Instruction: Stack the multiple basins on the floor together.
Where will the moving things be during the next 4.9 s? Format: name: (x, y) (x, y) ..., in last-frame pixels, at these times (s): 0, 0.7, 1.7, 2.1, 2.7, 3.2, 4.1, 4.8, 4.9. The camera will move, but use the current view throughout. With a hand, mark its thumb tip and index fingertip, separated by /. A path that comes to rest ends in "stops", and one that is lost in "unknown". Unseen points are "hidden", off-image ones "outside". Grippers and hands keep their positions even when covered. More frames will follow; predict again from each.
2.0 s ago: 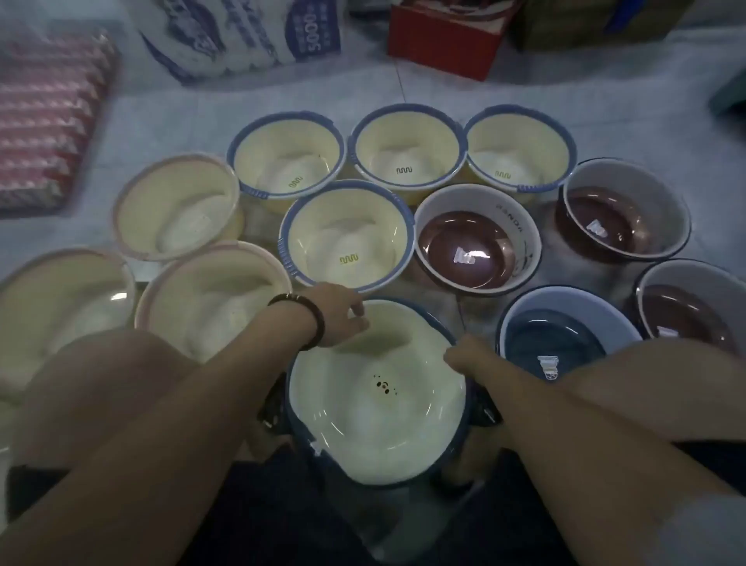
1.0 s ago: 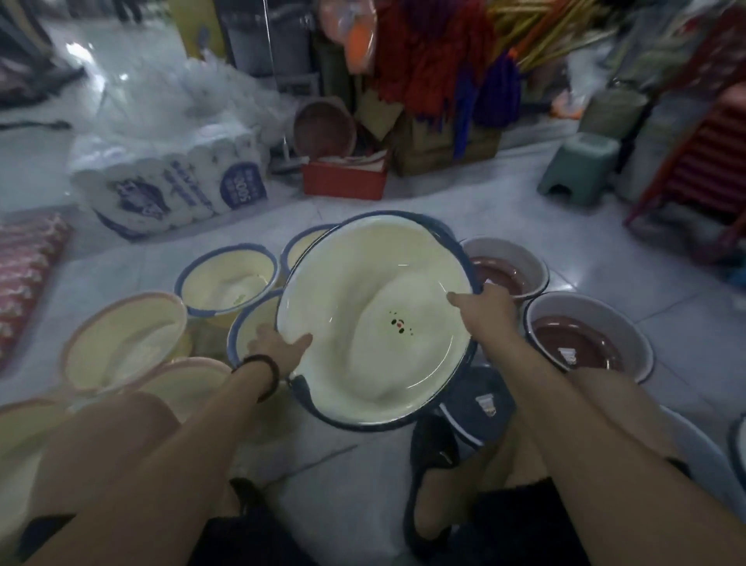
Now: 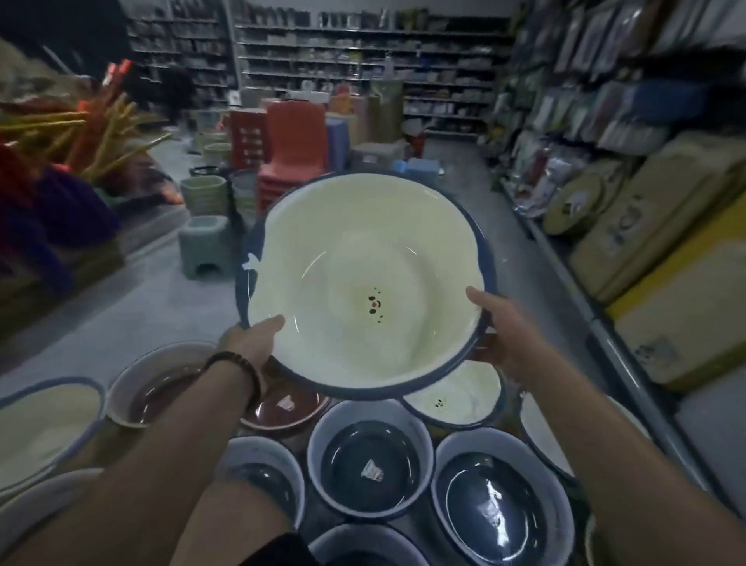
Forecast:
cream basin with navy rim: (365, 284) (474, 338) (454, 382) (442, 385) stops
cream basin with navy rim: (577, 432) (577, 432) (577, 432) (577, 432) (577, 432) (584, 422) (502, 355) (470, 351) (468, 348)
left hand: (279, 316)/(273, 332) (443, 368)/(427, 356) (429, 392)/(426, 388) (436, 400)/(434, 397) (478, 444)/(480, 443) (476, 416)/(479, 411) (451, 377)/(439, 383) (428, 365)/(422, 354) (423, 377)/(418, 359)
right hand: (461, 293)/(459, 300) (468, 387)/(482, 385) (457, 408)/(462, 413) unknown

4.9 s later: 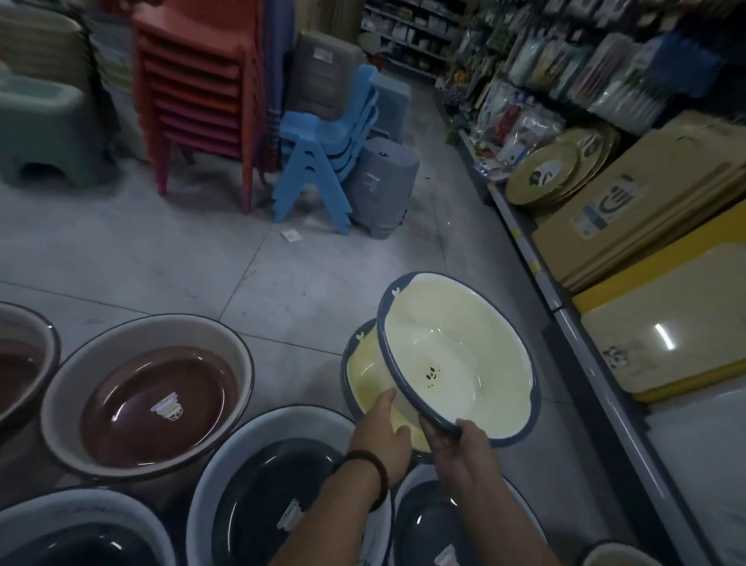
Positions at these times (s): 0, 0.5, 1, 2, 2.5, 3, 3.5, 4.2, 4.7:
cream basin with navy rim: (457, 358) (419, 375) (411, 386) outside hidden hidden hidden hidden hidden
left hand: (406, 421)/(396, 384) (377, 443)/(375, 421) (364, 456)/(357, 423) unknown
right hand: (449, 423)/(445, 416) (402, 423)/(414, 421) (392, 443)/(390, 445) unknown

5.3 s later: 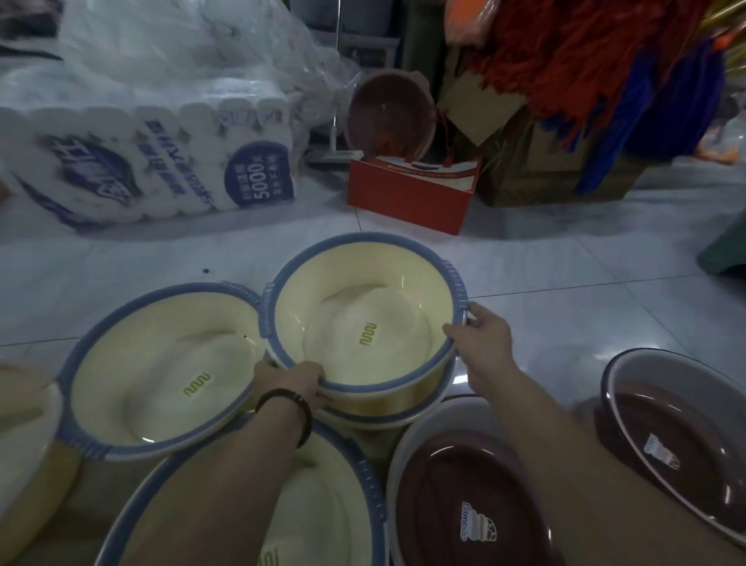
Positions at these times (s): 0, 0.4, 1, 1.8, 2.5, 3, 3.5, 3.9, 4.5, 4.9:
yellow basin with blue rim: (364, 315) (373, 343) (372, 353) (372, 426) (372, 426) (372, 426) hidden hidden hidden hidden
yellow basin with blue rim: (251, 508) (251, 508) (251, 508) (260, 563) (345, 315) (376, 328) (371, 345) (392, 320) (328, 394) outside
left hand: (320, 377)/(303, 366) (360, 392)/(315, 396) (325, 412)/(310, 420) outside (239, 388)/(223, 373) (324, 354)/(304, 355) (327, 387)/(304, 377) (336, 371)/(323, 349) outside outside
right hand: (447, 329)/(450, 308) (448, 375)/(446, 365) (425, 403)/(446, 386) (351, 503)/(361, 481) (441, 330)/(451, 340) (453, 353)/(454, 354) (440, 389)/(442, 385) (463, 348)/(471, 359) (557, 513)/(549, 509) outside

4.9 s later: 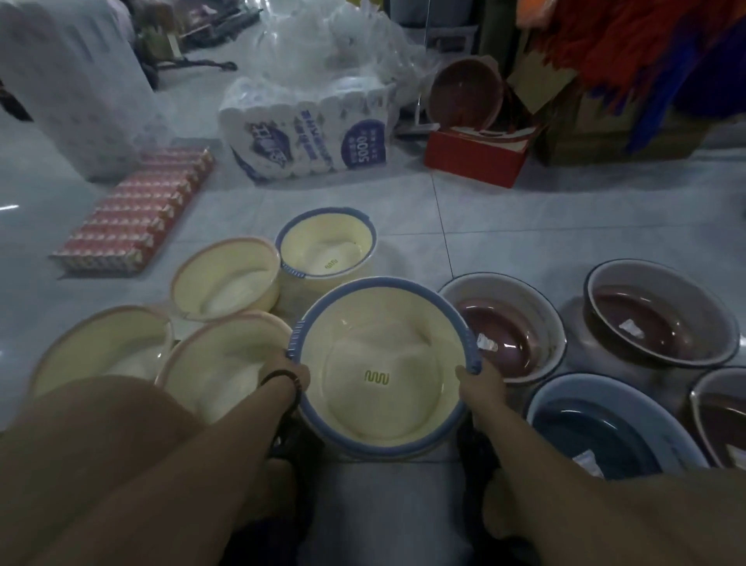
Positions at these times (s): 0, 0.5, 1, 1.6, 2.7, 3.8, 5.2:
yellow basin with blue rim: (382, 365) (389, 410) (395, 412) (395, 412) (395, 412) hidden hidden
yellow basin with blue rim: (326, 244) (326, 244) (326, 244) (326, 244) (367, 261) (388, 399) (380, 396)
left hand: (299, 368)/(295, 365) (313, 398)/(310, 396) (346, 307)/(343, 314) (315, 251)/(314, 257) (286, 279)/(276, 270) (317, 394)/(308, 383) (148, 294)/(148, 308)
right hand: (459, 370)/(462, 366) (452, 409)/(442, 402) (402, 332)/(400, 331) (339, 270)/(347, 269) (421, 269)/(437, 280) (465, 408)/(460, 418) (244, 359)/(254, 356)

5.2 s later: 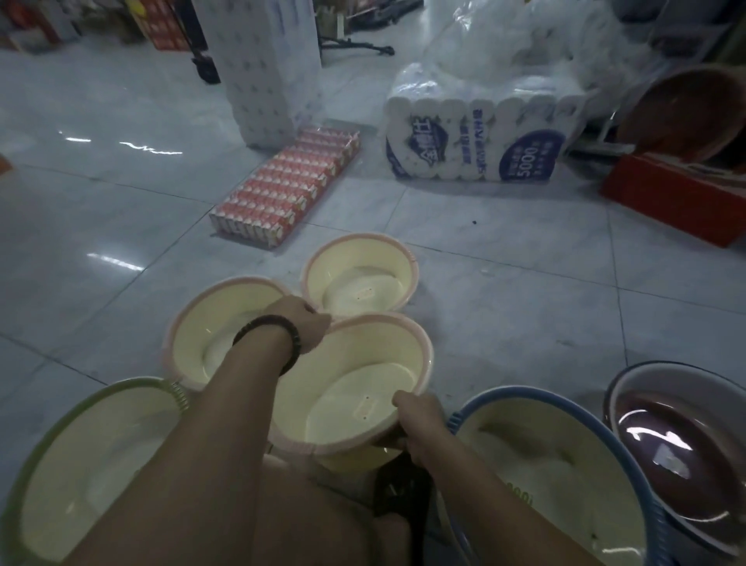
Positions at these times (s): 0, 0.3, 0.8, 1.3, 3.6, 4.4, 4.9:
yellow basin with pink rim: (350, 385) (411, 336) (576, 378) (556, 494) (516, 400) (516, 400) hidden
yellow basin with pink rim: (360, 277) (360, 277) (360, 277) (360, 277) (386, 263) (600, 470) (572, 512)
left hand: (326, 313)/(318, 324) (335, 356)/(307, 352) (466, 339)/(460, 316) (465, 426)/(462, 422) (389, 296)/(350, 282) (473, 428)/(465, 389) (470, 458)/(465, 446)
right hand: (395, 405)/(401, 399) (452, 391)/(464, 382) outside outside/(697, 551) (420, 301)/(433, 299) outside (700, 564)/(686, 550)

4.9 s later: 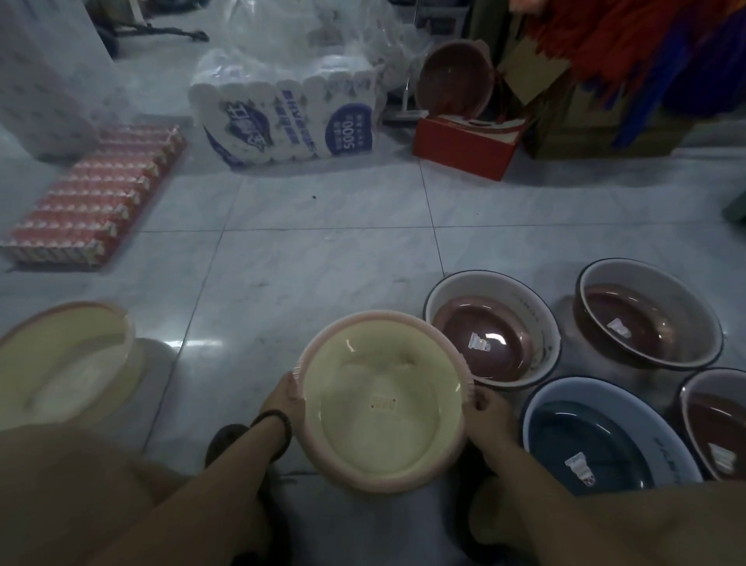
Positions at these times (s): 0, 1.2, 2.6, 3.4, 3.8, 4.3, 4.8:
yellow basin with pink rim: (384, 399) (334, 384) (334, 384) hidden hidden hidden hidden
yellow basin with pink rim: (64, 368) (64, 368) (226, 249) (382, 386) (380, 397) (384, 397) outside
left hand: (300, 390)/(301, 384) (77, 359)/(75, 351) (203, 317)/(224, 304) (306, 404)/(299, 389) (309, 404)/(298, 389) (316, 378)/(297, 360) outside
right hand: (464, 397)/(459, 393) (184, 375)/(181, 377) (288, 256)/(301, 261) (457, 418)/(460, 390) (455, 427)/(450, 421) (412, 391)/(432, 368) outside

